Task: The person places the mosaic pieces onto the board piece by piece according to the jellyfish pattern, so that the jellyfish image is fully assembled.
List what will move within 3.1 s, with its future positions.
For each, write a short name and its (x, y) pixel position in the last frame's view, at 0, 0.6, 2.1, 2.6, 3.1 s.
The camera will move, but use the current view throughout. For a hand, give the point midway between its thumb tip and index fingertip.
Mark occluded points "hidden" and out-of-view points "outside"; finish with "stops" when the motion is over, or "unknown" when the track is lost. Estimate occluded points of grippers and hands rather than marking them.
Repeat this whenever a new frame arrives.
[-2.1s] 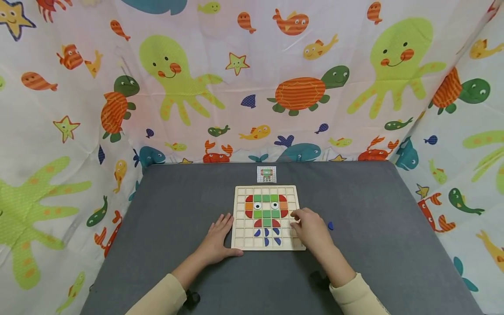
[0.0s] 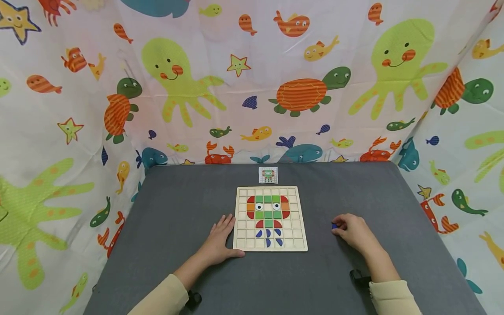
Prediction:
blue half-circle mosaic piece: (335, 226) (319, 223) (262, 240) stops
right hand: (333, 226) (318, 223) (262, 240) (261, 241) unknown

